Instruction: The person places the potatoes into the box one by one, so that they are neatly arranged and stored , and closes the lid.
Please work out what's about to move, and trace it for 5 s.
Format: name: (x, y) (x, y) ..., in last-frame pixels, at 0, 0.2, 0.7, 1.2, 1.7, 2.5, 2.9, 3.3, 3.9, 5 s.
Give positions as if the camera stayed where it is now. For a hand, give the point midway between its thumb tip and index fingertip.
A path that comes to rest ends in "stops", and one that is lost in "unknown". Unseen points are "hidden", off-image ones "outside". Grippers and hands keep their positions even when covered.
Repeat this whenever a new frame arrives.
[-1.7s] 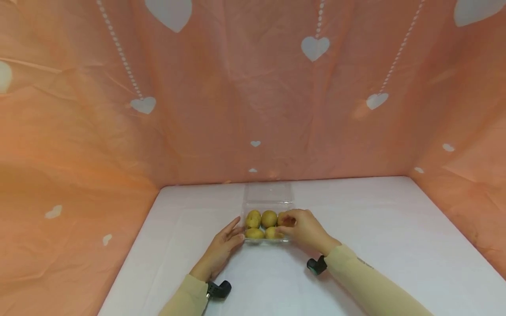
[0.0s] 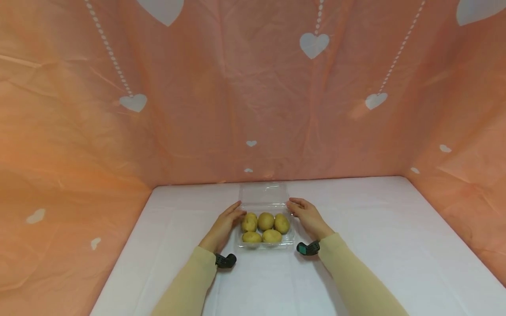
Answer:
clear plastic box with hinged lid: (265, 215) (265, 215) (266, 215) (267, 212) (266, 210) (267, 212) (267, 218) (268, 224) stops
left hand: (238, 207) (238, 207) (239, 208) (239, 208) (239, 207) (234, 196) (232, 200) (231, 203) (233, 210) (240, 230)
right hand: (285, 201) (285, 202) (285, 202) (286, 203) (286, 203) (291, 191) (296, 194) (294, 199) (294, 213) (293, 230)

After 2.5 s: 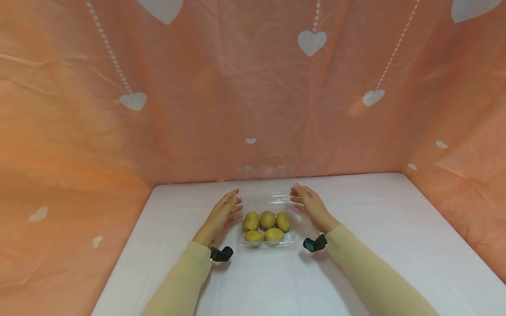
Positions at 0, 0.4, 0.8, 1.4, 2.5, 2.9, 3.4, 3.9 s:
clear plastic box with hinged lid: (266, 209) (267, 214) (267, 220) stops
left hand: (234, 193) (232, 197) (231, 201) (233, 208) (240, 227) (240, 230) stops
right hand: (290, 188) (295, 191) (293, 196) (294, 209) (292, 226) (291, 230) stops

